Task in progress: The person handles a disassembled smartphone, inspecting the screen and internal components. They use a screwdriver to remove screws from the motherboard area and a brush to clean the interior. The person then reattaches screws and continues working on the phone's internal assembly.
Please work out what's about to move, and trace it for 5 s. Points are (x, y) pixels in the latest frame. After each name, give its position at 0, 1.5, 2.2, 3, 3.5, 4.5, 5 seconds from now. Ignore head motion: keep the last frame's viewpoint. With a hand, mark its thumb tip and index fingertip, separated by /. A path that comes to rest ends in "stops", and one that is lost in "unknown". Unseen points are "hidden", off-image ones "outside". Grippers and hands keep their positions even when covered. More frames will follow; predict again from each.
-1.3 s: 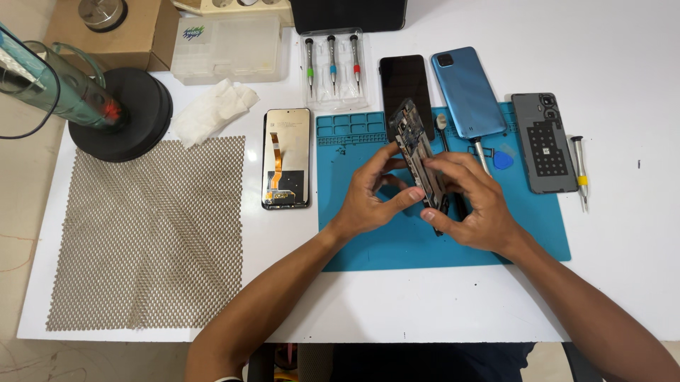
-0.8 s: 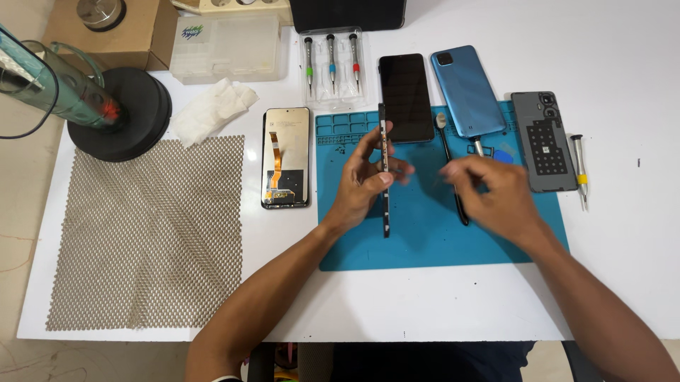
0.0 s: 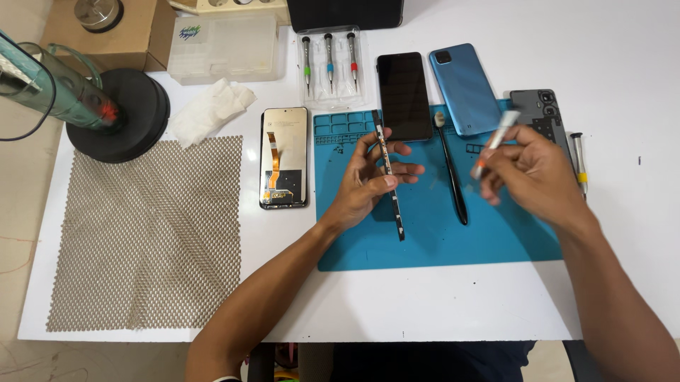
disassembled smartphone chassis: (389, 175) (414, 185) stops
silver screwdriver with orange band: (493, 144) (487, 199) (488, 199) (489, 200) (491, 202) stops
left hand: (394, 179)/(389, 130) (422, 197)/(405, 138) (423, 197)/(409, 135) stops
right hand: (484, 152)/(482, 151) (442, 185)/(461, 187) (442, 182)/(460, 186) (442, 184)/(460, 186) (443, 184)/(461, 186) (443, 187)/(464, 191) (444, 186)/(467, 191)

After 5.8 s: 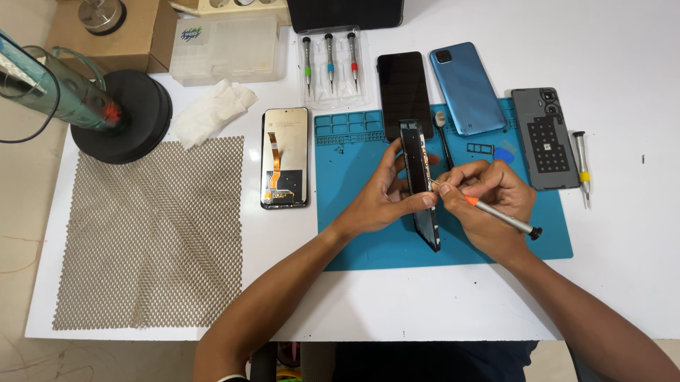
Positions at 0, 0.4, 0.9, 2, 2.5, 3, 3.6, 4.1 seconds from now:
disassembled smartphone chassis: (419, 186) (419, 185) (418, 186) (419, 186) (418, 187) (418, 187) (417, 189) (407, 175)
silver screwdriver with orange band: (493, 211) (492, 210) (492, 211) (490, 215) (491, 211) (492, 210) (495, 220) (510, 200)
left hand: (431, 199)/(416, 135) (430, 199)/(414, 134) (431, 200)/(416, 135) (429, 201)/(415, 135) (429, 201)/(414, 136) (430, 201)/(417, 136) (423, 202)/(416, 136) (399, 182)/(415, 137)
right hand: (448, 188)/(469, 193) (447, 187)/(468, 192) (447, 187)/(469, 194) (447, 191)/(468, 195) (447, 187)/(469, 194) (447, 186)/(469, 194) (449, 189)/(468, 197) (476, 164)/(477, 162)

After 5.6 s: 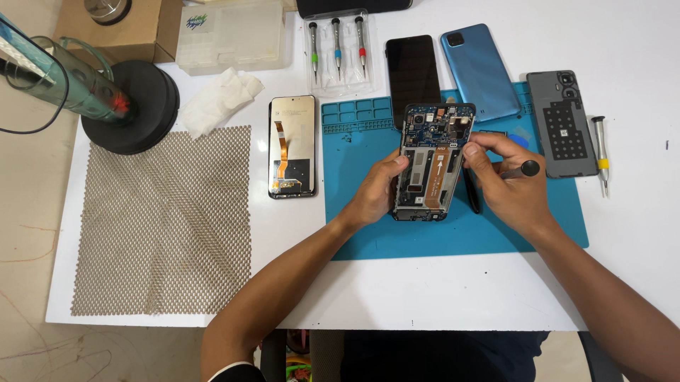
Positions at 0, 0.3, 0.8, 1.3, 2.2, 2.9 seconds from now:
disassembled smartphone chassis: (430, 162) (430, 163) (429, 164) (416, 171) (413, 145) (421, 125)
silver screwdriver with orange band: (510, 173) (510, 173) (514, 172) (473, 204) (455, 222) (468, 183)
left hand: (403, 159)/(432, 150) (403, 160)/(431, 150) (409, 150)/(431, 156) (404, 144)/(425, 158) (397, 142)/(405, 128) (420, 159)/(394, 111)
right hand: (468, 150)/(462, 142) (468, 150)/(462, 143) (464, 154)/(458, 145) (431, 202)/(420, 165) (423, 211)/(443, 226) (442, 174)/(441, 185)

